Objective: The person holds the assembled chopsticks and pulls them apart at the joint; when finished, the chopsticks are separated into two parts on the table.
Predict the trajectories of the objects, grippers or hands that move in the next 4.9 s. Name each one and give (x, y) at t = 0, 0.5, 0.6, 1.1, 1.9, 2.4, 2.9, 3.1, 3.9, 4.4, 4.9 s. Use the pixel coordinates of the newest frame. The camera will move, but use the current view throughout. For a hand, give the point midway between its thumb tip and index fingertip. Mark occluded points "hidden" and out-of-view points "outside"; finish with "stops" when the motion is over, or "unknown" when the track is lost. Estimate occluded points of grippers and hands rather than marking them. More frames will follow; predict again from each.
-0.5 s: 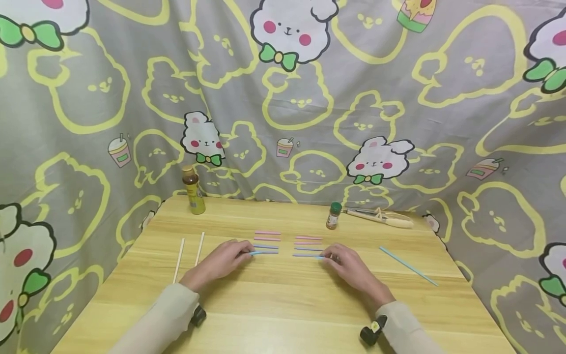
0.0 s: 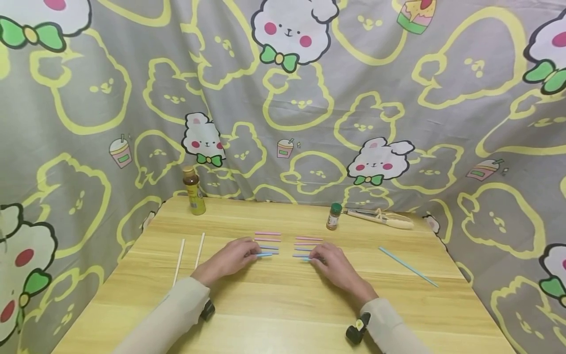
blue chopstick half: (394, 257) (394, 257) (394, 257) (394, 257) (394, 257) (392, 261) (357, 252) (339, 253) (292, 258) (290, 258) (286, 262)
blue chopstick half: (423, 276) (423, 276) (423, 276) (423, 276) (423, 276) (415, 271) (382, 260) (362, 257) (312, 258) (310, 258) (304, 261)
left hand: (257, 259) (261, 261) (261, 261) (261, 261) (261, 262) (261, 262) (261, 262) (263, 260) (291, 259) (288, 262) (281, 265)
right hand: (311, 262) (304, 265) (304, 265) (330, 252) (416, 259) (415, 272) (381, 262) (362, 260) (308, 261) (299, 261) (303, 263)

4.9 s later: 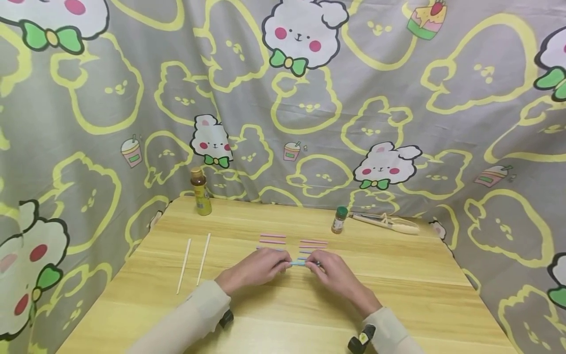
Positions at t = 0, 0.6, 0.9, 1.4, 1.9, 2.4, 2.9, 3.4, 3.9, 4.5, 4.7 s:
blue chopstick half: (292, 264) (270, 259) (271, 262) (272, 267) (271, 268) stops
blue chopstick half: (310, 264) (332, 262) (328, 267) (315, 271) (308, 272) stops
white chopstick half: (207, 246) (207, 246) (207, 246) (207, 246) (207, 246) (207, 246) (207, 246) (206, 247) (216, 244) (216, 240) (215, 238)
white chopstick half: (201, 271) (201, 271) (201, 271) (201, 271) (201, 271) (201, 271) (200, 271) (200, 271) (227, 264) (234, 248) (236, 242)
left hand: (287, 267) (267, 262) (268, 265) (269, 269) (268, 270) (266, 270) (246, 250) (206, 247) (216, 249) (215, 244) (215, 241)
right hand: (309, 265) (332, 265) (328, 272) (318, 275) (309, 273) stops

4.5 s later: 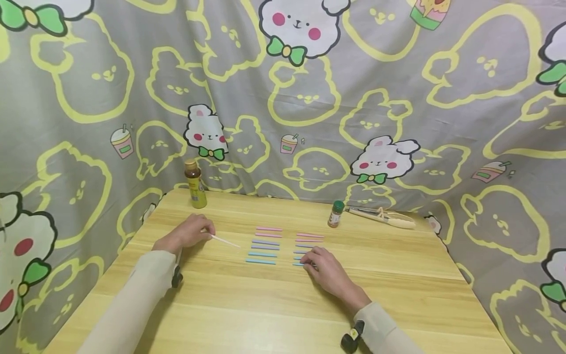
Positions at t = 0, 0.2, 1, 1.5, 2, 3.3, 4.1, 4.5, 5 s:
white chopstick half: (210, 235) (210, 233) (242, 236) (273, 254) (281, 261) (247, 242) (260, 267) stops
white chopstick half: (229, 243) (231, 237) (266, 239) (293, 259) (302, 263) hidden (306, 272) stops
left hand: (210, 239) (210, 236) (242, 238) (275, 255) (281, 264) (245, 250) (258, 269) stops
right hand: (303, 267) (303, 267) (303, 257) (292, 262) (298, 267) unknown

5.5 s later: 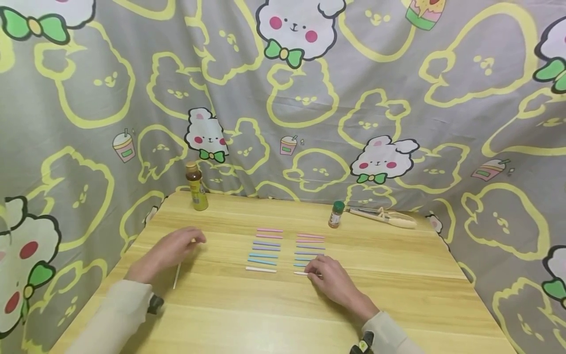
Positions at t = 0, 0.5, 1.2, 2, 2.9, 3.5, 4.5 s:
white chopstick half: (182, 249) (181, 250) (213, 252) (277, 269) (271, 262) (255, 262) (263, 278)
white chopstick half: (177, 275) (196, 265) (235, 250) (297, 271) (313, 269) (323, 268) (304, 282)
left hand: (200, 246) (183, 256) (214, 255) (280, 271) (269, 268) (252, 267) (260, 281)
right hand: (307, 277) (307, 277) (306, 265) (290, 272) unknown

